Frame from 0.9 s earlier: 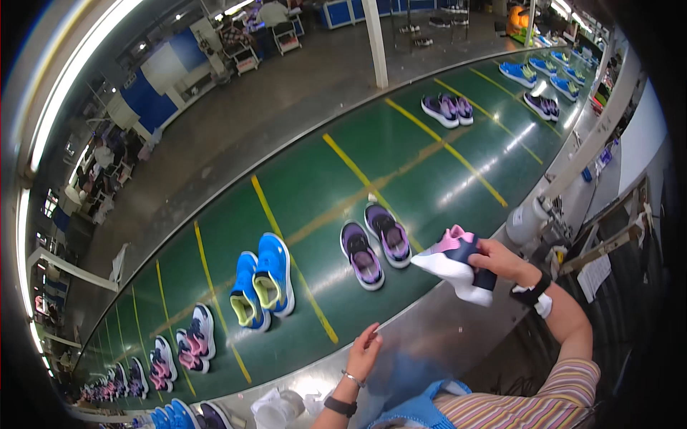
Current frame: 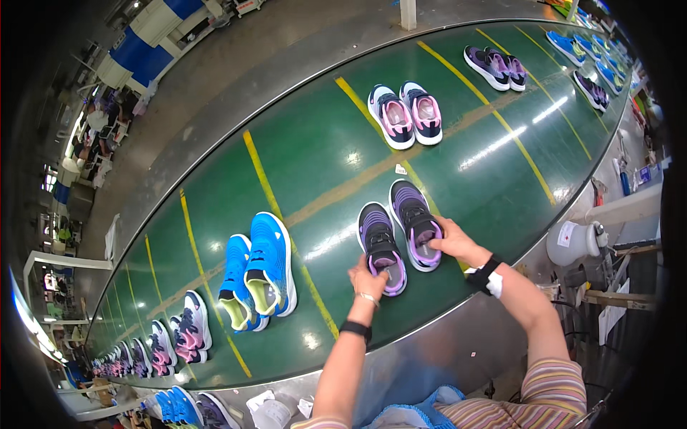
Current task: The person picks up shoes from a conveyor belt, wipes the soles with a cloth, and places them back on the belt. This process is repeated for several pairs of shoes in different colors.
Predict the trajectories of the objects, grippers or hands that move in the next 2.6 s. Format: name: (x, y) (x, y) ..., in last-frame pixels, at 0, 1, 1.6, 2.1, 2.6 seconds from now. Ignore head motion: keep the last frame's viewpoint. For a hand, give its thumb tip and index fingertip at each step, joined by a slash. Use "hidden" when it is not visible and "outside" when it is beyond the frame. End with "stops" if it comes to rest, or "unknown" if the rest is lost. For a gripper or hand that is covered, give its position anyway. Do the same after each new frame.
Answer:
black and purple sneaker: (381, 247) (347, 405) (354, 393) (335, 403) (353, 395)
black and purple sneaker: (415, 223) (404, 398) (393, 395) (384, 411) (390, 388)
left hand: (376, 275)/(359, 252) (351, 410)/(322, 395) (357, 410)/(354, 391) (344, 415)/(312, 399) (352, 402)/(337, 386)
right hand: (431, 244)/(427, 219) (419, 404)/(424, 377) (411, 405)/(402, 393) (403, 417)/(412, 389) (404, 398)/(413, 366)

